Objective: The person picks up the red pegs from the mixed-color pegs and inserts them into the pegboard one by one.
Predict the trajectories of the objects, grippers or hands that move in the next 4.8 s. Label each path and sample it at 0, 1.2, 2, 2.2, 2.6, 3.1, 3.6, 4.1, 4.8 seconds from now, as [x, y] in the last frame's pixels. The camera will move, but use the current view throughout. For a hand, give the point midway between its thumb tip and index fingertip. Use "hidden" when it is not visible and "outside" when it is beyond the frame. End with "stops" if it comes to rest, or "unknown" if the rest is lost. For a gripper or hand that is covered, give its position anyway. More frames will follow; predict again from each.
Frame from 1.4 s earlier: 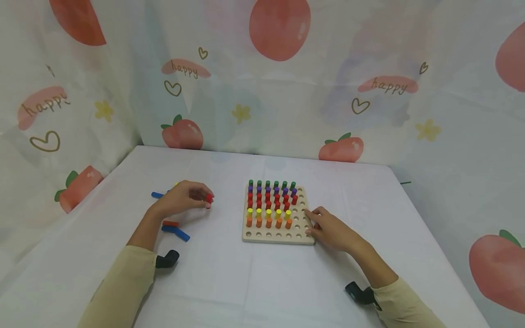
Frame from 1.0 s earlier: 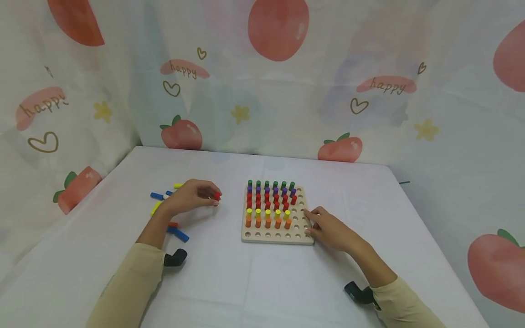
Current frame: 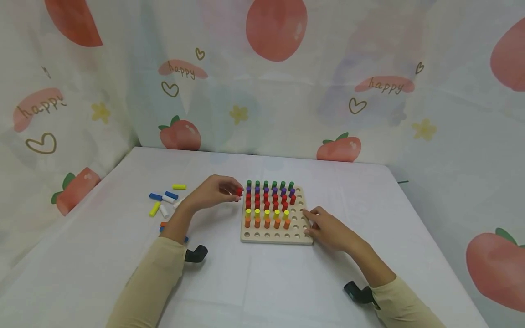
red wooden peg: [239, 192] [264, 194] [281, 195] [283, 195] [286, 193] [295, 196] [298, 199] [297, 199] [297, 203]
left hand: [251, 194] [275, 195] [291, 198] [293, 198] [298, 196] [306, 199] [309, 201] [309, 202] [308, 206]

